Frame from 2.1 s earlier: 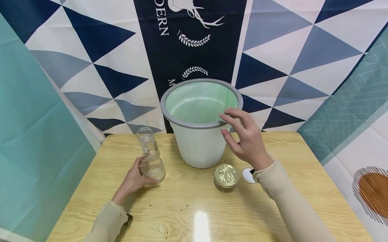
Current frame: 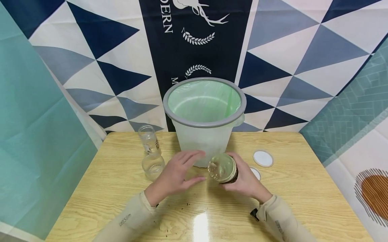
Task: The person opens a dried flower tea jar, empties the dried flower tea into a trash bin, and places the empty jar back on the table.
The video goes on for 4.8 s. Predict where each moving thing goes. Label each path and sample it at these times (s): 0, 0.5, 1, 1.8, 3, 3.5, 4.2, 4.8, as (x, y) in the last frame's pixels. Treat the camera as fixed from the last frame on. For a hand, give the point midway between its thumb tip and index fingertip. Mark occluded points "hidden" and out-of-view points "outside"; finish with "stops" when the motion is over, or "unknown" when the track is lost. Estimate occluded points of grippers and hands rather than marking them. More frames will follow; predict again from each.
wide clear plastic tea jar: (227, 171) (223, 178) stops
gold metal screw lid: (221, 167) (215, 176) (214, 177) stops
left hand: (212, 166) (229, 176) (225, 175) (222, 171) (224, 183) (224, 177) stops
right hand: (227, 171) (218, 176) stops

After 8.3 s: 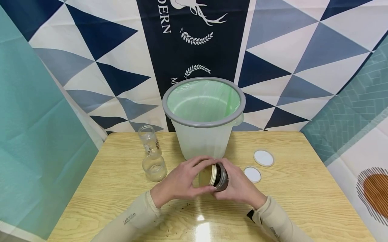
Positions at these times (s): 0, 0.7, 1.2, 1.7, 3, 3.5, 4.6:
wide clear plastic tea jar: (221, 177) (220, 173) (225, 170) (232, 165) (244, 155) (251, 140) (239, 75)
gold metal screw lid: (208, 175) (197, 168) (194, 174) (192, 185) (189, 187) stops
dark dried flower tea: (220, 177) (220, 173) (225, 170) (232, 166) (243, 156) (251, 140) (242, 76)
left hand: (224, 175) (208, 168) (203, 174) (200, 185) (195, 164) (168, 110) (180, 92)
right hand: (218, 178) (222, 175) (226, 172) (233, 166) (243, 155) (249, 140) (240, 78)

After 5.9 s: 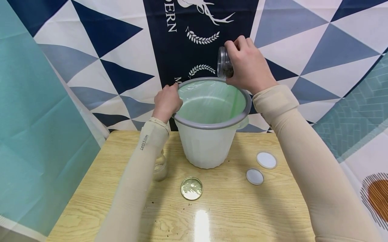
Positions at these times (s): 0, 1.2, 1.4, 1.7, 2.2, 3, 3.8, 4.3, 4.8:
wide clear plastic tea jar: (228, 63) (225, 64) (226, 63) (227, 63) (225, 61) (224, 63) (220, 62) (221, 62) (222, 65)
dark dried flower tea: (229, 69) (208, 94) (213, 93) (220, 74) (215, 92) hidden hidden hidden hidden
right hand: (234, 62) (230, 60) (231, 61) (232, 62) (232, 50) (233, 52) (227, 50) (229, 51) (230, 57)

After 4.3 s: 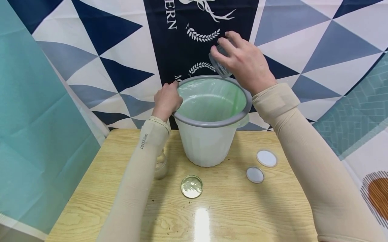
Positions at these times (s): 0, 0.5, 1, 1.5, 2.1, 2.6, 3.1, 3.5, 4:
wide clear plastic tea jar: (221, 60) (223, 63) (237, 64) (254, 102) (256, 143) (246, 164) (237, 170) (230, 176) (228, 177)
left hand: (185, 91) (185, 90) (192, 76) (229, 122) (237, 161) (231, 180) (227, 185) (224, 189) (222, 192)
right hand: (230, 48) (231, 55) (241, 63) (255, 99) (259, 140) (250, 162) (241, 169) (233, 175) (231, 178)

